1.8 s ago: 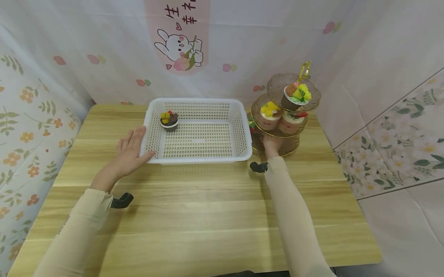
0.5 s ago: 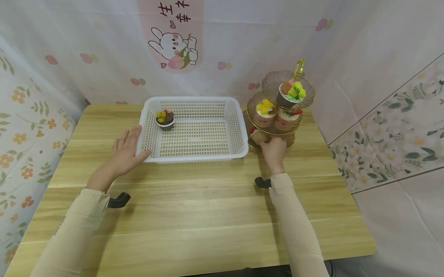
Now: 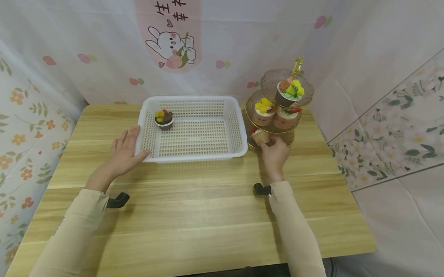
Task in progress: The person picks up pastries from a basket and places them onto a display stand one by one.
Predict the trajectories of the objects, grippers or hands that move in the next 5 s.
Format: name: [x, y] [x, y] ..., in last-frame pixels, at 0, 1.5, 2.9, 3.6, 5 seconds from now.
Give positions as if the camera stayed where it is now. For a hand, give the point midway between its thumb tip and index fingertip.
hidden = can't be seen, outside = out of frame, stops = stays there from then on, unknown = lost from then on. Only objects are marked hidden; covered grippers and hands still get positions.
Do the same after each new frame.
right hand: [266, 140] [268, 147] [268, 147] [195, 106] [171, 113]

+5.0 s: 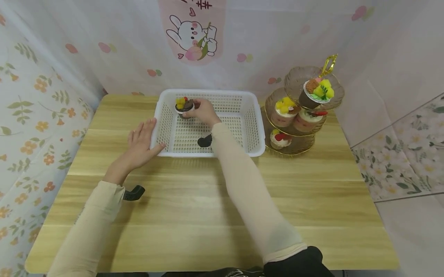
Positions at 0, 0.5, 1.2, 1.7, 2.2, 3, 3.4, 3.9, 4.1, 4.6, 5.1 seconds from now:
chocolate cupcake with yellow fruit topping: [185, 107] [203, 92] [334, 121] [335, 149] [313, 146] [303, 142] [302, 141] [302, 140] [301, 139] [301, 139] hidden
right hand: [188, 107] [209, 93] [337, 124] [340, 152] [318, 150] [308, 144] [306, 144] [306, 146] [307, 146] [309, 138] [305, 142]

